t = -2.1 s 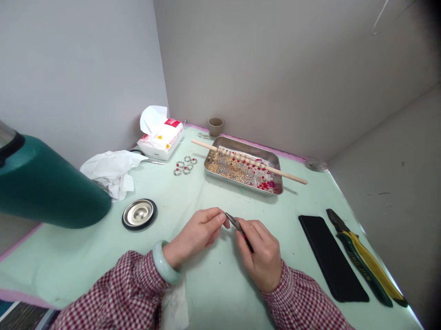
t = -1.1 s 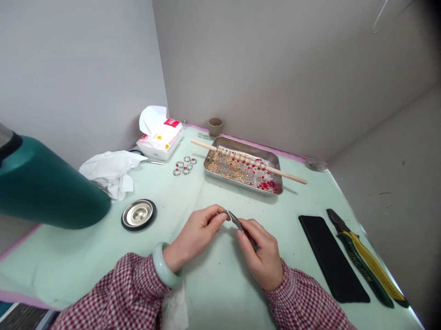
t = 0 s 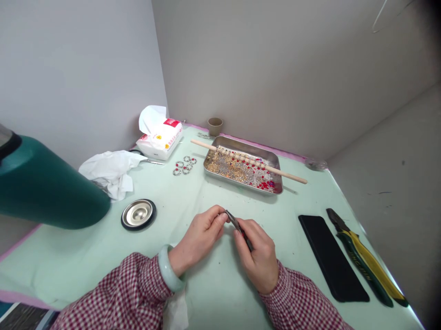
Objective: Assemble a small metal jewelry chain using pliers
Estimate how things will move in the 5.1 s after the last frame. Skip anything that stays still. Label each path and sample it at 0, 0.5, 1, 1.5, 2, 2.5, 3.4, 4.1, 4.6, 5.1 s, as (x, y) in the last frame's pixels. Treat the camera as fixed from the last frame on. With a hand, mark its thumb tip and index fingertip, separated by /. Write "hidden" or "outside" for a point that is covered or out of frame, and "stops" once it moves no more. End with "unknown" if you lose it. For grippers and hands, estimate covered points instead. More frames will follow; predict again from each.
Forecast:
left hand: (228, 214)/(226, 226) (227, 212)/(228, 225) (227, 214)/(226, 225) (225, 214)/(224, 226) (226, 215)/(225, 227) (226, 215)/(224, 230) (224, 212)/(225, 227) (225, 210)/(229, 221) (228, 213)/(228, 219) (223, 215)/(227, 215)

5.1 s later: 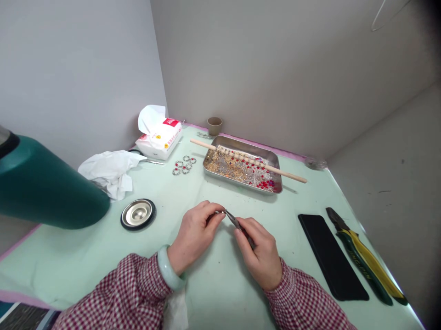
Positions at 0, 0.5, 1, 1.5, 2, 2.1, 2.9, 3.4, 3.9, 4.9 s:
small black-handled needle-nose pliers: (239, 226) (240, 226) (239, 226) (239, 228) (241, 229) (241, 228) (240, 228) (242, 226) (243, 233) (246, 236)
small metal jewelry ring: (223, 212) (222, 211) (224, 213) (223, 213) (225, 213) (225, 213) (223, 213) (223, 212) (225, 223) (227, 232)
left hand: (223, 214)/(226, 215) (221, 214)/(225, 214) (220, 215)/(225, 215) (221, 215)/(226, 215) (224, 216)/(229, 218) (225, 216)/(229, 219) (226, 216)/(231, 219) (227, 213)/(228, 222) (228, 224)/(226, 234) (227, 235)/(225, 243)
right hand: (238, 231)/(231, 222) (239, 232)/(232, 222) (237, 231)/(230, 222) (238, 234)/(231, 221) (239, 234)/(232, 219) (240, 234)/(232, 218) (239, 232)/(231, 221) (241, 231)/(233, 221) (243, 238)/(231, 227) (248, 239)/(237, 226)

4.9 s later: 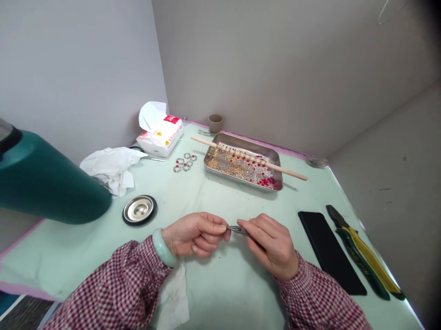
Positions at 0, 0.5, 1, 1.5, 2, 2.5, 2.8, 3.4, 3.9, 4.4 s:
small black-handled needle-nose pliers: (245, 232) (243, 224) (239, 225) (239, 224) (239, 224) (240, 225) (243, 226) (241, 223) stops
small metal jewelry ring: (227, 227) (224, 211) (223, 209) (225, 209) (224, 209) (228, 210) (228, 213) (225, 213) stops
left hand: (227, 230)/(225, 238) (227, 212)/(229, 218) (226, 211)/(227, 214) (225, 211)/(229, 215) (225, 211)/(229, 218) (227, 211)/(232, 217) (228, 214)/(233, 220) (227, 214)/(229, 222) stops
right hand: (247, 235)/(237, 221) (241, 228)/(233, 222) (239, 229)/(231, 224) (239, 229)/(231, 221) (238, 230)/(229, 219) (241, 229)/(229, 226) (243, 231)/(231, 227) (243, 229)/(235, 217) (240, 229)/(229, 224) (240, 230)/(231, 228)

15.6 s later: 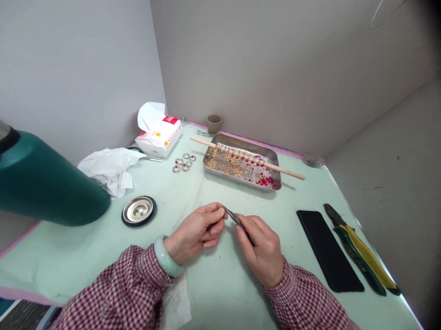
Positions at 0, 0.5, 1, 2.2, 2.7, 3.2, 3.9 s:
right hand: (240, 228)/(233, 215) (238, 230)/(236, 215) (238, 231)/(232, 217) (234, 229)/(225, 225) (235, 229)/(226, 222) (237, 231)/(229, 220) (238, 227)/(224, 227)

